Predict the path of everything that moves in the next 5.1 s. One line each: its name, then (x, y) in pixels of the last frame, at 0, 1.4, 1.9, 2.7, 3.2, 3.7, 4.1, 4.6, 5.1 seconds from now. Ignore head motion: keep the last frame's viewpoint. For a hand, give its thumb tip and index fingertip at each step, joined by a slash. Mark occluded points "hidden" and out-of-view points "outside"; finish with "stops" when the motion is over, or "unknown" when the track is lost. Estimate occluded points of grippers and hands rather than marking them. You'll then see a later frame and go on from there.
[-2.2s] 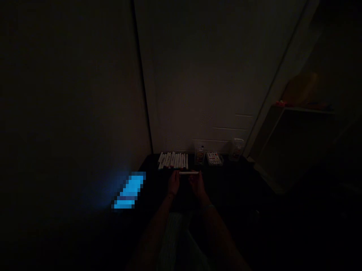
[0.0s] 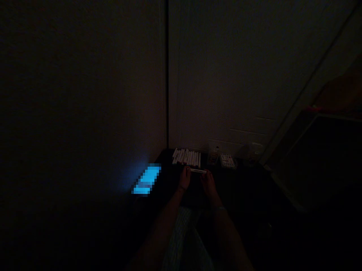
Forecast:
left hand: (190, 169)/(191, 168) (190, 169)/(191, 167) (190, 168)/(187, 163) (192, 169)/(194, 168) (197, 174)/(197, 179) (194, 171)/(195, 171) (192, 170)/(193, 169) stops
right hand: (208, 172)/(206, 171) (207, 172)/(204, 171) (203, 173)/(201, 170) (195, 177)/(193, 174) (207, 173)/(207, 170) (209, 174)/(207, 174) (210, 174)/(208, 171) (210, 173)/(206, 174) (211, 173)/(206, 174)

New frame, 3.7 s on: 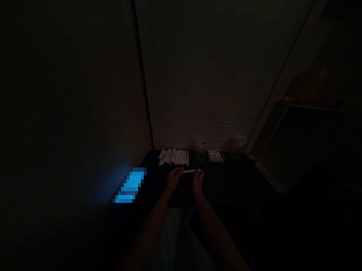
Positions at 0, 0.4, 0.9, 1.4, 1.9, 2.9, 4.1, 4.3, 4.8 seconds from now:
white marker pen: (191, 171) (189, 170) (188, 170) (188, 170) (189, 170) (190, 170) (178, 169) (183, 170) (184, 169)
left hand: (183, 170)/(184, 170) (180, 169)/(181, 168) (179, 168)/(180, 173) (179, 168)/(181, 171) (179, 168)/(180, 172) (181, 169)/(182, 171) (177, 168)/(177, 164) (180, 168)/(180, 169) (176, 167)/(177, 171)
right hand: (198, 171)/(197, 171) (199, 170)/(197, 168) (199, 170)/(195, 171) (200, 169)/(195, 171) (199, 170)/(195, 170) (195, 170)/(199, 166) (185, 177)/(183, 172) (189, 175)/(190, 170) (192, 170)/(189, 173)

